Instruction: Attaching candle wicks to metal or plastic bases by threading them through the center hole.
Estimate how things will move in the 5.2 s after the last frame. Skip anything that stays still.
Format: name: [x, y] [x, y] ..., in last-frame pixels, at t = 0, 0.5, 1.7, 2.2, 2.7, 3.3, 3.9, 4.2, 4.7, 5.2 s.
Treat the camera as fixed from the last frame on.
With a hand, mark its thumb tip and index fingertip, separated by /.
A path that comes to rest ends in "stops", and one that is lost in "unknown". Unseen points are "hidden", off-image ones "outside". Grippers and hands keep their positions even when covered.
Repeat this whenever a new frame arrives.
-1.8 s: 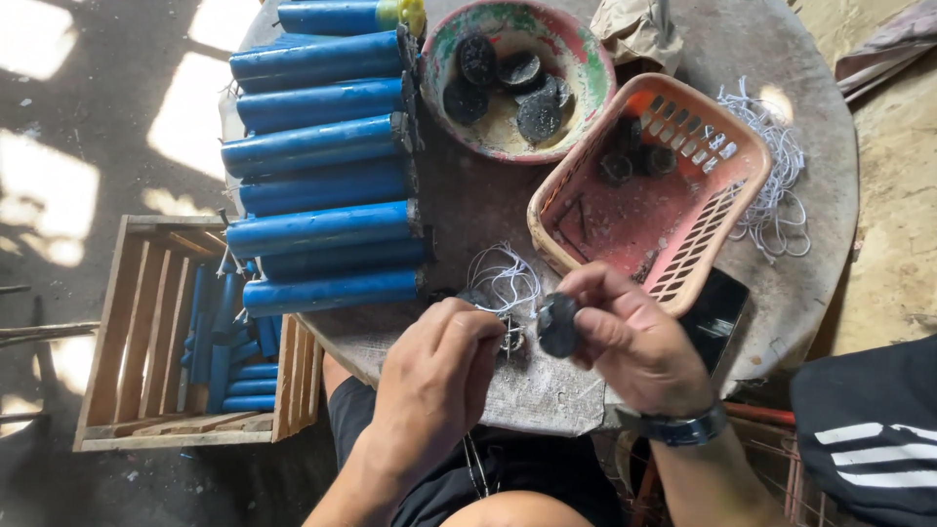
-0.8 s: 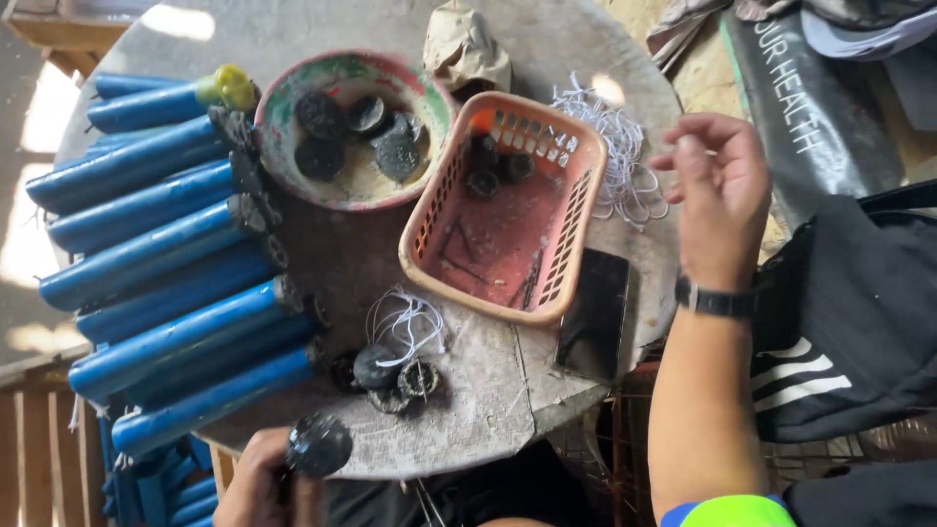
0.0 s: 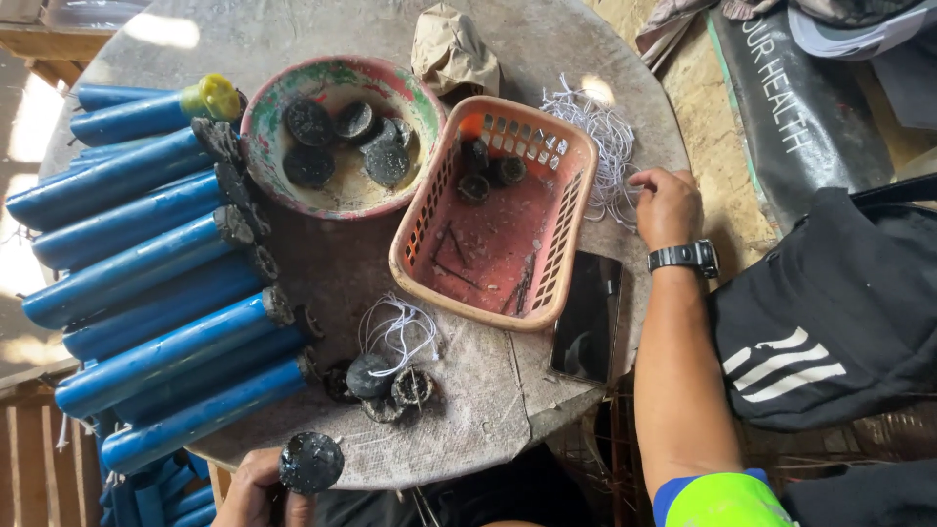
black round wick base: [310, 463] [304, 472] [347, 449] [427, 458] [395, 457] [404, 463] [392, 473] [378, 478] [377, 461] [394, 418]
white looped wick: [630, 190] [694, 152] [452, 360] [456, 411] [467, 413] [396, 438] [430, 424] [437, 405] [414, 419] [394, 439]
left hand: [307, 466]/[306, 458] [303, 477]/[301, 467] [383, 446]/[362, 438] [412, 479]/[414, 455] [379, 473]/[385, 460] [389, 472]/[395, 467] [382, 481]/[390, 475] [369, 489]/[378, 479] [365, 471]/[377, 459] [396, 460]/[401, 440]
right hand: [646, 196]/[630, 186] [702, 153]/[712, 146] [507, 321]/[502, 313] [489, 309]/[483, 295] [497, 312]/[489, 302] [414, 421]/[409, 408] [462, 339]/[454, 336] [483, 322]/[485, 308] [474, 350]/[472, 347] [412, 418]/[407, 403]

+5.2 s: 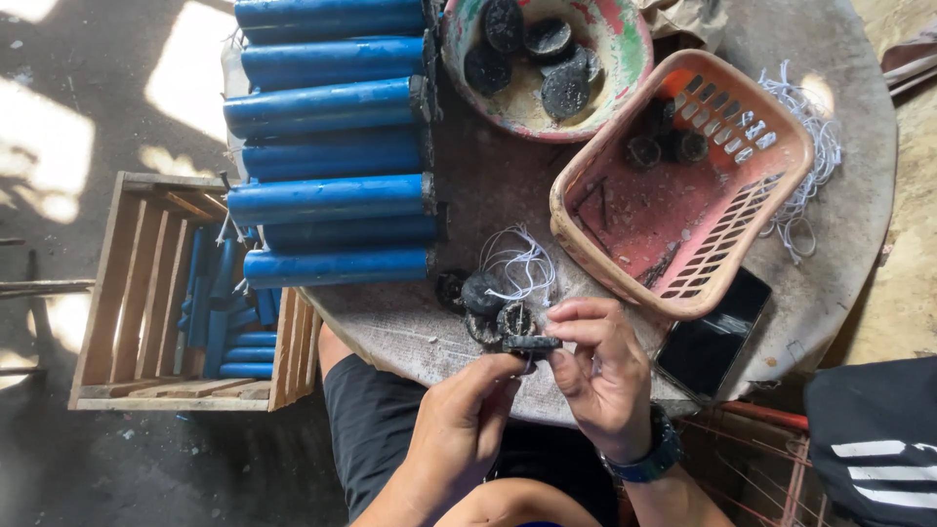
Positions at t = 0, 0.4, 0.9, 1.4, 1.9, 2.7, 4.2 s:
black round wick base: [530, 346] [574, 369] [580, 361] [588, 348] [582, 350] [582, 332] [551, 341]
white looped wick: [530, 365] hidden hidden hidden hidden [595, 346] [560, 357]
gray-handled threading hook: [521, 375] [480, 355] [524, 159] [590, 190] [585, 202] [547, 329] [505, 358]
thin dark metal pin: hidden hidden hidden hidden hidden [569, 294] [536, 337]
left hand: [513, 384]/[525, 368] [509, 388]/[503, 389] [639, 188]/[631, 194] [671, 235]/[664, 247] [677, 240]/[661, 251] [561, 328]/[573, 323] [532, 347]/[520, 336]
right hand: [557, 353]/[552, 337] [606, 381]/[598, 359] [600, 365]/[592, 355] [606, 351]/[598, 346] [603, 355]/[591, 349] [608, 325]/[600, 316] [565, 355]/[554, 321]

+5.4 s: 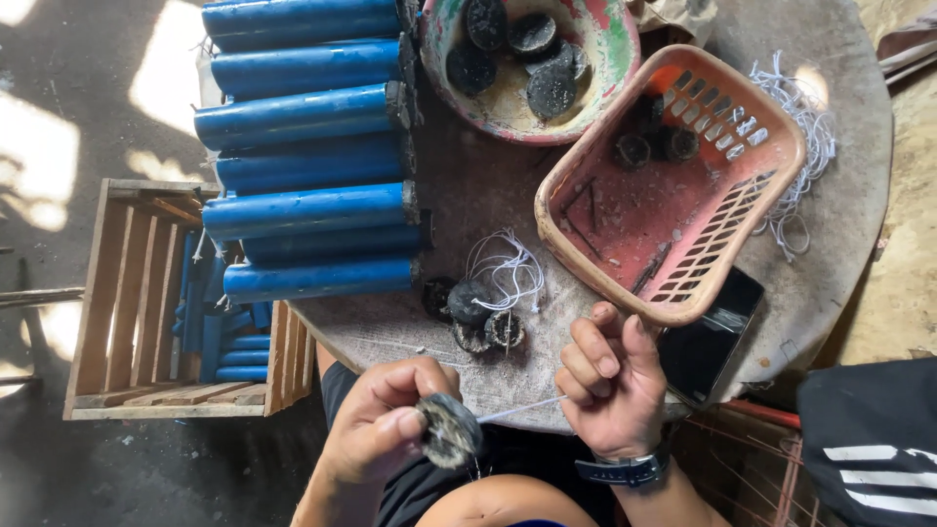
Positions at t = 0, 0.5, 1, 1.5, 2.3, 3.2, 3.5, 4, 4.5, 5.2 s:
black round wick base: [449, 430] [463, 316] [439, 325] stops
black round wick base: [631, 151] [631, 151] [631, 151] [597, 206] [512, 343] [502, 372] [498, 373] [422, 372] stops
white looped wick: [527, 407] [449, 219] [426, 314] stops
gray-handled threading hook: hidden hidden [403, 336] [411, 383] [466, 350] hidden hidden hidden hidden hidden
thin dark metal pin: [449, 433] [442, 369] [438, 327] stops
left hand: [419, 412]/[437, 420] [439, 328]/[438, 316] [414, 344]/[409, 324] [440, 383]/[418, 348] [449, 355]/[455, 351] [474, 380]/[487, 376] [473, 389]/[478, 381] [426, 382]/[426, 374] stops
right hand: [634, 325]/[603, 323] [609, 397]/[587, 379] [698, 216]/[704, 183] [662, 148]/[661, 147] [539, 350]/[517, 332] [520, 366]/[505, 370] [513, 367]/[503, 371] [772, 276]/[759, 279] [831, 198]/[827, 200] outside

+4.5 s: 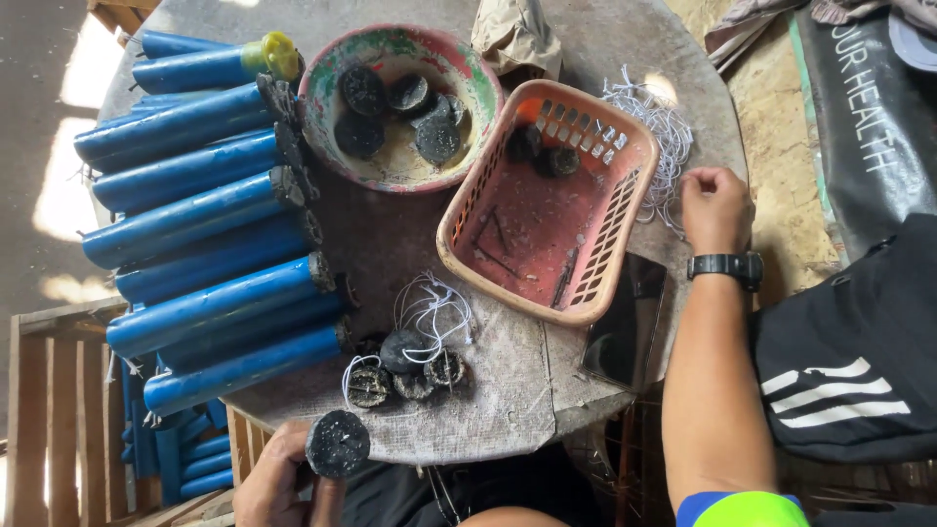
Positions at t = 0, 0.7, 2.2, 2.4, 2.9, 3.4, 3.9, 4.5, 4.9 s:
black round wick base: [337, 444] [340, 440] [354, 431] [346, 427] [305, 433] [406, 423] [436, 417] [438, 393] [469, 412]
white looped wick: hidden [731, 124] [399, 439] [408, 441] [438, 437] [490, 413] [439, 411] [433, 381] [466, 394]
gray-handled threading hook: hidden hidden hidden hidden hidden hidden [418, 432] [433, 414] [437, 426]
left hand: [341, 450]/[341, 444] [343, 444]/[343, 442] [336, 452]/[335, 456] [329, 451]/[331, 454] [294, 452]/[299, 460] [383, 450]/[385, 442] [422, 447]/[418, 430] [423, 439]/[430, 424] [432, 449]/[419, 446]
right hand: [688, 179]/[685, 180] [752, 147]/[761, 143] [464, 450]/[455, 450] [472, 452]/[463, 455] [531, 459]/[529, 463] [601, 398]/[592, 396] [443, 444]/[440, 416] [454, 400]/[442, 387] [483, 415]/[474, 398]

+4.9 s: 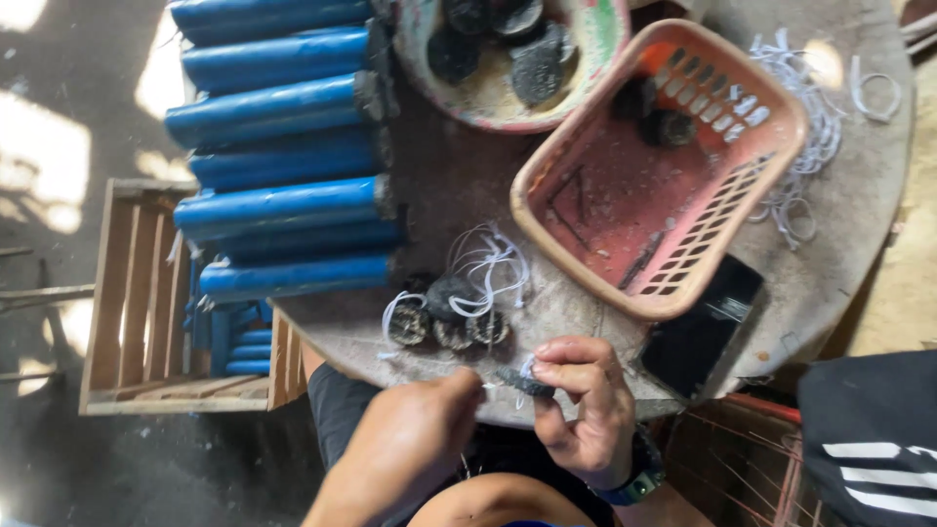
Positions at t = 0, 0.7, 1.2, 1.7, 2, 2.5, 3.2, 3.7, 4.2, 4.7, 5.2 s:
black round wick base: [524, 384] [540, 372] [543, 367] [542, 368] [539, 373] [547, 364] [521, 360] [512, 374] [486, 385] [492, 395] [495, 397]
white looped wick: [527, 366] [531, 360] [535, 357] [535, 358] [531, 361] [540, 348] [531, 365] [526, 377] [500, 386] [507, 393] [511, 401]
gray-handled threading hook: [483, 386] [553, 208] [555, 182] [566, 190] [570, 195] [472, 211] [436, 413] stops
thin dark metal pin: hidden hidden hidden hidden hidden [648, 197] [486, 384] [474, 393] [463, 396] [475, 387] [492, 399]
left hand: [474, 408]/[462, 401] [661, 239]/[650, 255] [658, 212]/[639, 228] [654, 220]/[642, 241] [659, 222]/[645, 245] [605, 209]/[616, 199] [439, 394]/[454, 383] [439, 401]/[452, 372] [446, 407]/[460, 368] [449, 414]/[458, 373] [462, 418]/[470, 406]
right hand: [541, 392]/[536, 372] [557, 380]/[548, 367] [565, 372]/[553, 360] [563, 377]/[553, 361] [559, 381]/[551, 366] [567, 374]/[559, 354] [536, 364]/[529, 325] [532, 379]/[521, 343] [516, 394]/[498, 352] [521, 399]/[511, 364] [522, 402]/[513, 370]

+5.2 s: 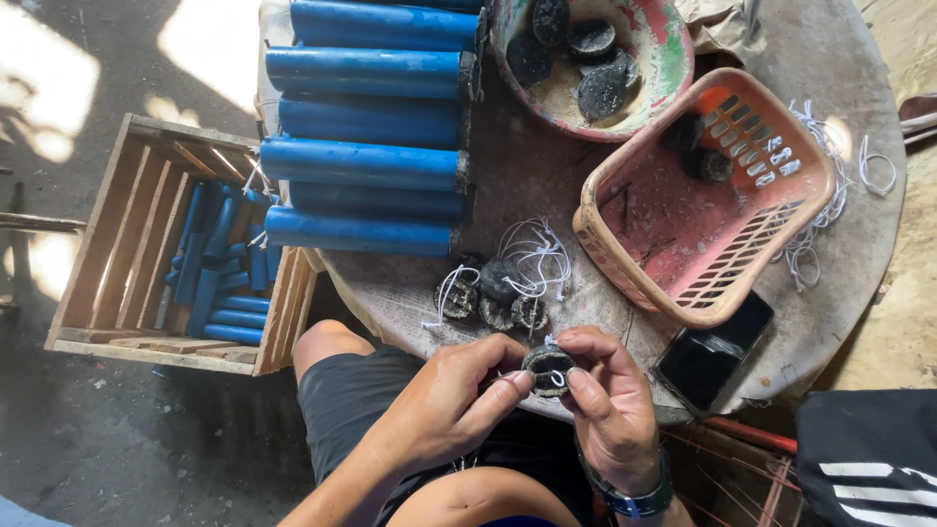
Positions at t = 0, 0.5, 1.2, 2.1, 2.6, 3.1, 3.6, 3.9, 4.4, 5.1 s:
black round wick base: [548, 370] [547, 426] [500, 445] [534, 355] stops
black round wick base: [682, 133] [682, 133] [682, 133] [682, 133] [729, 122] [618, 251] [574, 279] [558, 282] [376, 314] [391, 326]
white looped wick: [556, 378] [596, 393] [565, 401] [585, 325] stops
gray-handled threading hook: [498, 376] hidden hidden [459, 376] [445, 357] [428, 333] hidden hidden hidden hidden
thin dark metal pin: [545, 372] [547, 431] [502, 450] [539, 356] stops
left hand: [527, 380]/[528, 373] [529, 417]/[522, 421] [494, 429]/[490, 437] [496, 376]/[485, 340] [467, 360]/[469, 368] [577, 293]/[570, 291] [551, 288]/[555, 287] [536, 299]/[546, 294] [379, 317]/[379, 323] [387, 319]/[384, 321]
right hand: [576, 376]/[567, 347] [612, 361]/[601, 331] [675, 347]/[669, 321] [742, 132]/[748, 126] [745, 126]/[748, 117] [647, 271]/[655, 259] [579, 306]/[603, 302] [590, 317]/[596, 304] outside [862, 187]/[861, 185]

